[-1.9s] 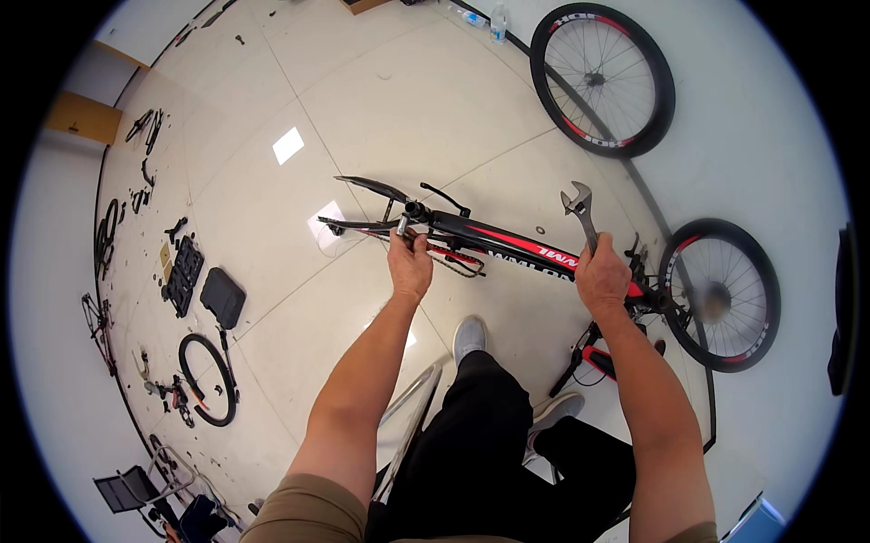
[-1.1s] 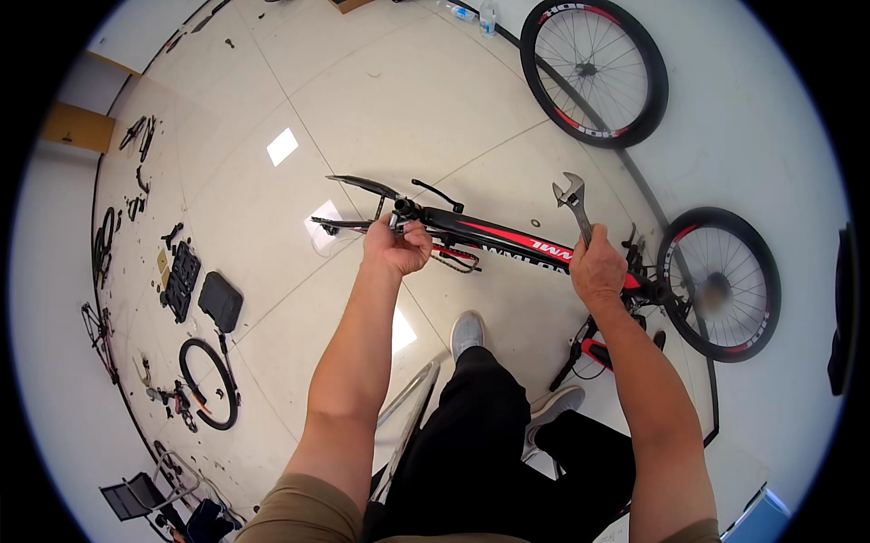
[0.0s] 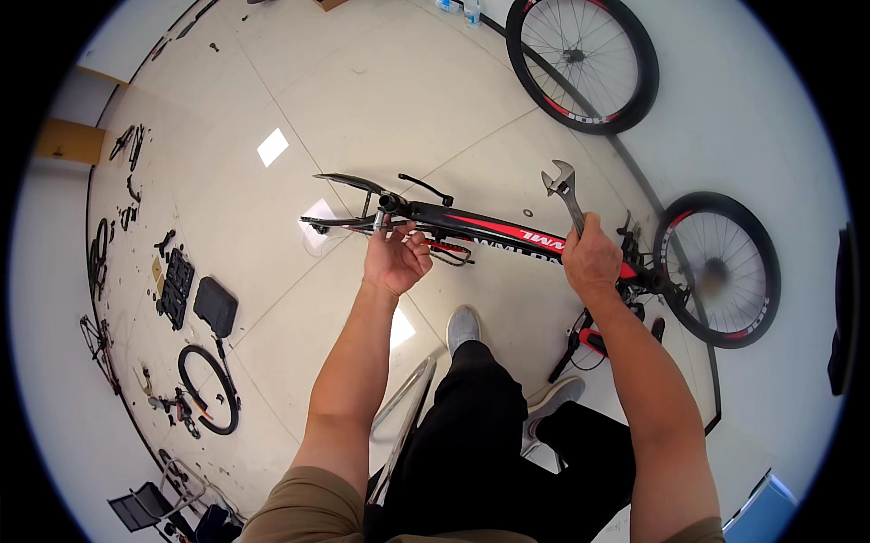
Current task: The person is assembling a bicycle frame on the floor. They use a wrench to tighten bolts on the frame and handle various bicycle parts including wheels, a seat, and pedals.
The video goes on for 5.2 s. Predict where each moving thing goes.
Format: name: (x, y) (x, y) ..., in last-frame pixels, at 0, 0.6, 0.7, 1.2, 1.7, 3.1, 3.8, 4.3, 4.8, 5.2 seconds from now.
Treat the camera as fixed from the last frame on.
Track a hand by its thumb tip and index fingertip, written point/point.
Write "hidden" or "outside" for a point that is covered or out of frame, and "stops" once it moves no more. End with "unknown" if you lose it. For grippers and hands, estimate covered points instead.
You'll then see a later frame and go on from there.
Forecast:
left hand: (390, 217)/(409, 226) (383, 219)/(403, 225) (380, 222)/(405, 230) (385, 213)/(385, 226) (382, 213)/(380, 226) (397, 231)/(390, 228) (383, 231)/(376, 227) (362, 223)/(378, 226) (376, 215)/(379, 216) (373, 214)/(373, 211)

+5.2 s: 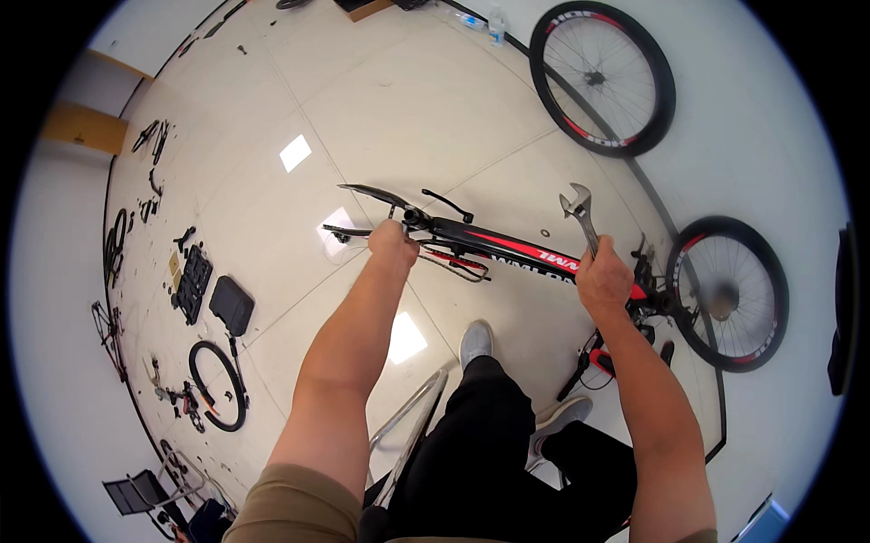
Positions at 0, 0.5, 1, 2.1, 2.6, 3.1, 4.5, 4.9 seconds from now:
left hand: (396, 226)/(395, 223) (380, 213)/(382, 213) (380, 224)/(390, 228) (396, 235)/(390, 243) (395, 238)/(393, 238) (400, 239)/(388, 246) (400, 239)/(384, 241) (382, 222)/(377, 214)

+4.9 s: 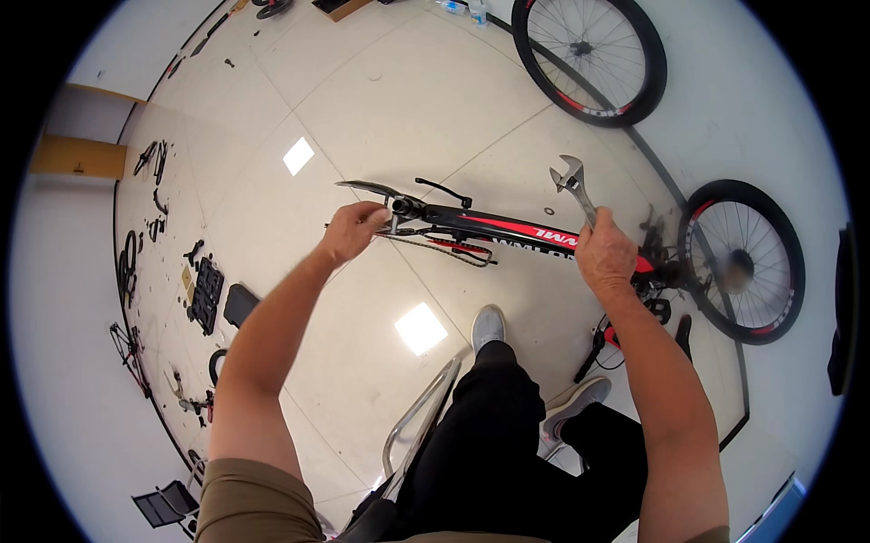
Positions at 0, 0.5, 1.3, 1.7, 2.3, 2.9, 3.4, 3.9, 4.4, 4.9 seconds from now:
left hand: (381, 216)/(377, 209) (416, 220)/(396, 214) (419, 220)/(398, 220) (421, 226)/(400, 216) (408, 230)/(387, 223) (407, 226)/(393, 228) (390, 221)/(416, 230) (387, 226)/(402, 231) (421, 226)/(394, 236) (395, 210)/(392, 234)

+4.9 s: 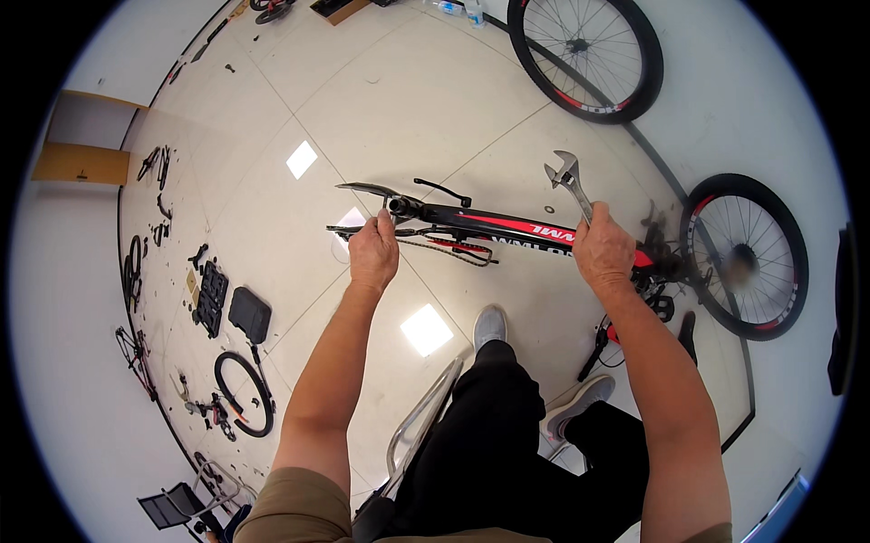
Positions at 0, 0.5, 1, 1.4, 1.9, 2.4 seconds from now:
left hand: (389, 210)/(388, 234) (366, 208)/(392, 235) (357, 209)/(388, 229) (358, 214)/(387, 224) (373, 220)/(383, 222) (368, 221)/(378, 221)

